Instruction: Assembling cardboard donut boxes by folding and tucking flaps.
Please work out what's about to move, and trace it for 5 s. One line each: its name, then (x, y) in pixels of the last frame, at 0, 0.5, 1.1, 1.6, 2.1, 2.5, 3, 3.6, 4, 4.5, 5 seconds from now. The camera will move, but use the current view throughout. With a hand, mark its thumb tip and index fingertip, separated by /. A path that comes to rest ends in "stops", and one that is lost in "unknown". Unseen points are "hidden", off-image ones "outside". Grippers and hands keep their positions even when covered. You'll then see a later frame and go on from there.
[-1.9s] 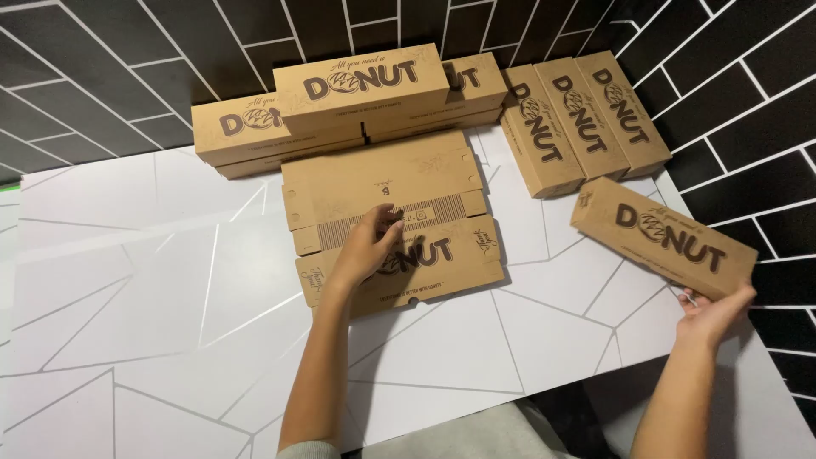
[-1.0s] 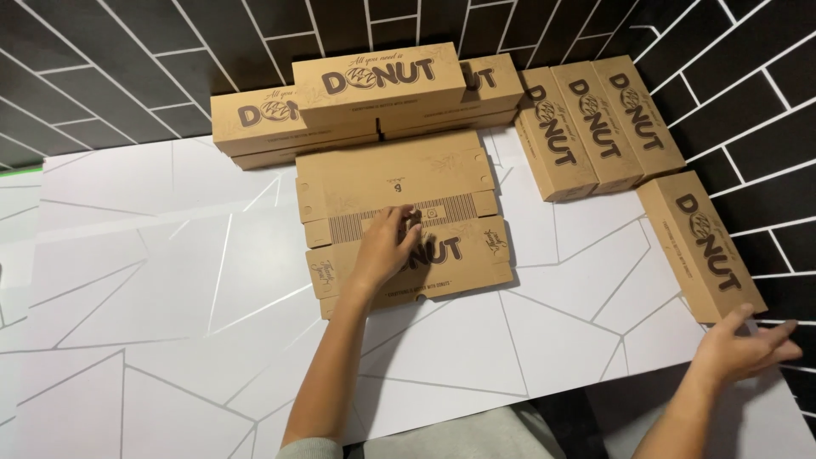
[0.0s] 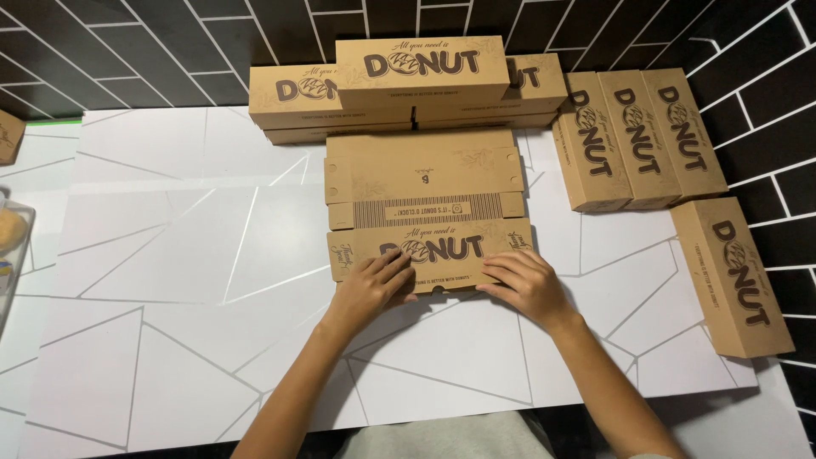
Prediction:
foldable cardboard donut box blank: (427, 213) (428, 212) (455, 217) (430, 236) (429, 217) (429, 217) (428, 215) (427, 202) stops
left hand: (413, 295)/(413, 271) (345, 257)/(348, 250) (299, 189)/(296, 193) (340, 179)/(332, 177) (312, 211)/(309, 212) (337, 297)/(326, 294) (365, 301)/(359, 291) (356, 267)/(352, 254) (352, 269)/(353, 252) (353, 270)/(355, 256) (354, 274)/(356, 257)
right hand: (479, 286)/(480, 272) (536, 252)/(527, 245) (639, 182)/(643, 181) (505, 159)/(508, 155) (530, 183)/(536, 187) (526, 277)/(539, 282) (505, 283)/(524, 285) (513, 248)/(513, 245) (518, 248)/(517, 245) stops

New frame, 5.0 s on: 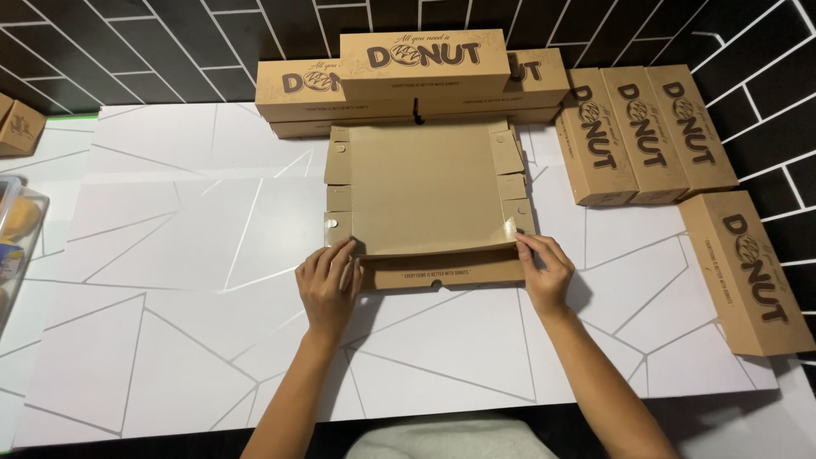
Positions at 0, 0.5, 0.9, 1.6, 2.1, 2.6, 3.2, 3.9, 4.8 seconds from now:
left hand: (352, 260)/(355, 241) (475, 269)/(487, 238) (502, 246)/(513, 228) (505, 247)/(510, 224) (502, 247)/(505, 231) (504, 246)/(507, 237) (496, 249)/(513, 243) (492, 250)/(513, 243) (499, 245)/(506, 229)
right hand: (520, 239)/(517, 236) (518, 242)/(514, 234) (536, 232)/(538, 223) (526, 221)/(529, 215) (523, 227)/(522, 218) (523, 235)/(525, 217) (523, 234)/(523, 216) (522, 234)/(523, 218) (521, 234)/(518, 225)

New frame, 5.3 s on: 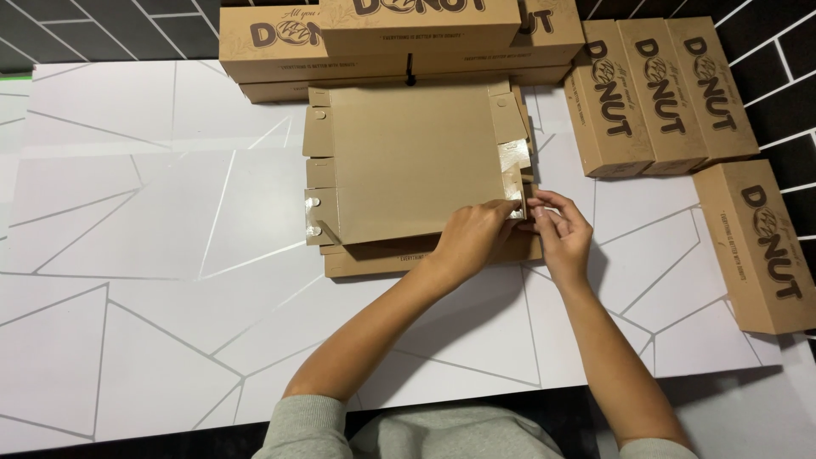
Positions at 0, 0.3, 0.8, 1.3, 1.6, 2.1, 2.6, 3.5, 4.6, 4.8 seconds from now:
left hand: (506, 224)/(515, 209) (506, 225)/(512, 221) (502, 228)/(500, 216) (387, 185)/(386, 172) (300, 207)/(303, 227) (314, 216)/(317, 233) (332, 215)/(337, 225) (343, 221)/(332, 219) (348, 214)/(334, 229) (348, 217)/(335, 226)
right hand: (536, 209)/(536, 193) (530, 210)/(524, 204) (522, 227)/(516, 206) (506, 224)/(512, 216) (455, 235)/(440, 222) (359, 244)/(330, 218) (359, 244)/(335, 214) (362, 240)/(344, 225) (515, 204)/(540, 221) (515, 203)/(540, 219)

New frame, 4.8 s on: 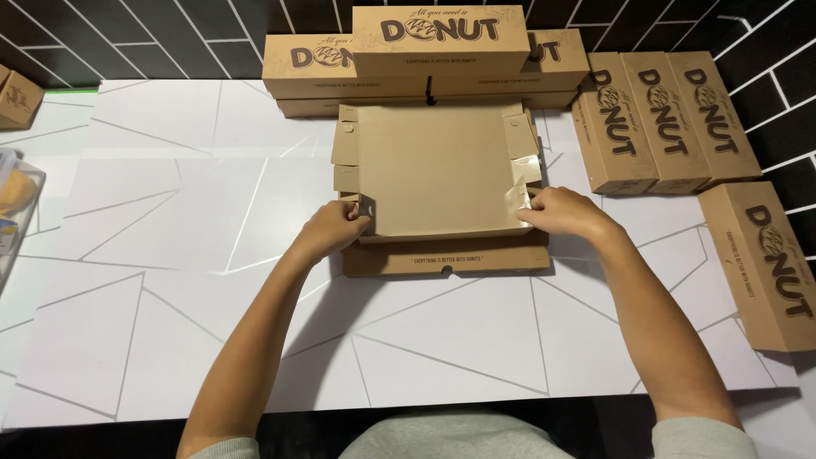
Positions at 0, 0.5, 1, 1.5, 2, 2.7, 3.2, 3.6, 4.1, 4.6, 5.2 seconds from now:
left hand: (365, 225)/(353, 232) (365, 223)/(354, 227) (331, 169)/(337, 182) (365, 177)/(365, 178) (364, 168)/(327, 157) (355, 165)/(324, 154) (371, 156)/(365, 157) (359, 150)/(357, 145) (367, 163)/(370, 163) (387, 153)/(377, 161) (367, 139)/(350, 157)
right hand: (523, 217)/(547, 232) (514, 214)/(540, 230) (552, 159)/(540, 175) (513, 160)/(505, 169) (508, 158)/(534, 152) (512, 150)/(518, 149) (545, 148)/(540, 139) (536, 149)/(528, 140) (522, 142)/(508, 155) (520, 151)/(522, 155) (511, 155)/(516, 154)

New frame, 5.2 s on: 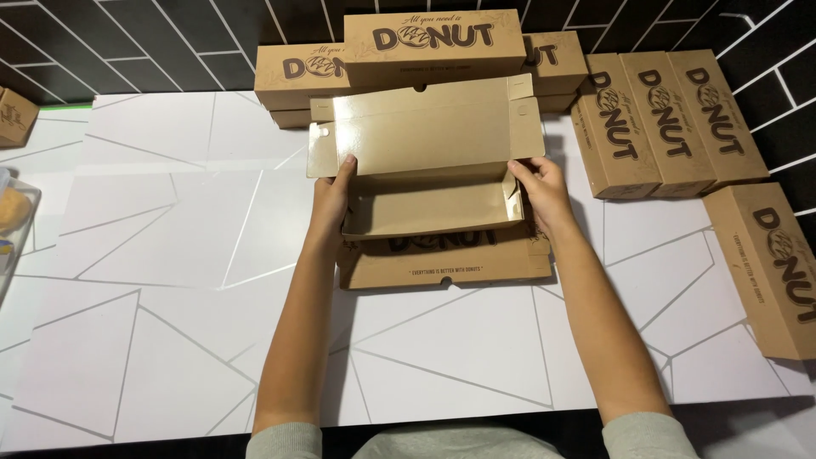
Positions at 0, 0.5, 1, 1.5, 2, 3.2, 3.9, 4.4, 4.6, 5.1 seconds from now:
foldable cardboard donut box blank: (431, 175) (432, 172) (410, 169) (408, 171) (407, 172) (411, 171) (417, 172) (438, 173) (444, 172) (458, 170)
left hand: (360, 150)/(345, 167) (349, 161)/(337, 157) (476, 196)/(482, 181) (496, 193)/(487, 183) (485, 193)/(483, 191) (486, 197)/(487, 184) (496, 212)/(495, 197) (352, 190)/(339, 198) (355, 192)/(351, 191) (373, 193)/(368, 188)
right hand: (510, 161)/(515, 159) (507, 167)/(508, 160) (483, 175)/(494, 177) (480, 176)/(487, 180) (494, 180)/(500, 174) (500, 173)/(503, 172) (500, 186)/(511, 177) (515, 174)/(538, 151) (541, 148)/(561, 128) (392, 191)/(374, 172)

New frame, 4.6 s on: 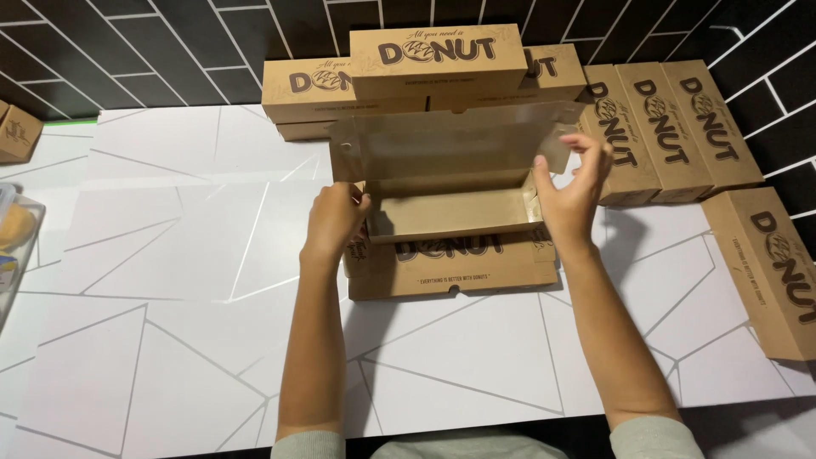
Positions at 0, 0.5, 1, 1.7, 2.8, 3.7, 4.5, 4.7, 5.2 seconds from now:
foldable cardboard donut box blank: (450, 182) (464, 180) (468, 181) (467, 178) (467, 177) (447, 180) (441, 176) (434, 178) (433, 173)
left hand: (363, 203)/(357, 202) (380, 203)/(374, 199) (386, 206)/(375, 200) (377, 199)/(375, 203) (387, 200)/(376, 199) (370, 194)/(335, 181) (326, 163)/(332, 131) (329, 146)/(336, 133) (321, 141)/(331, 125)
right hand: (545, 158)/(566, 139) (400, 202)/(382, 183) (401, 206)/(381, 187) (404, 208)/(385, 185) (404, 209)/(390, 186) (553, 142)/(592, 101) (549, 149)/(551, 131) (530, 160)/(533, 137) (535, 139)/(525, 120)

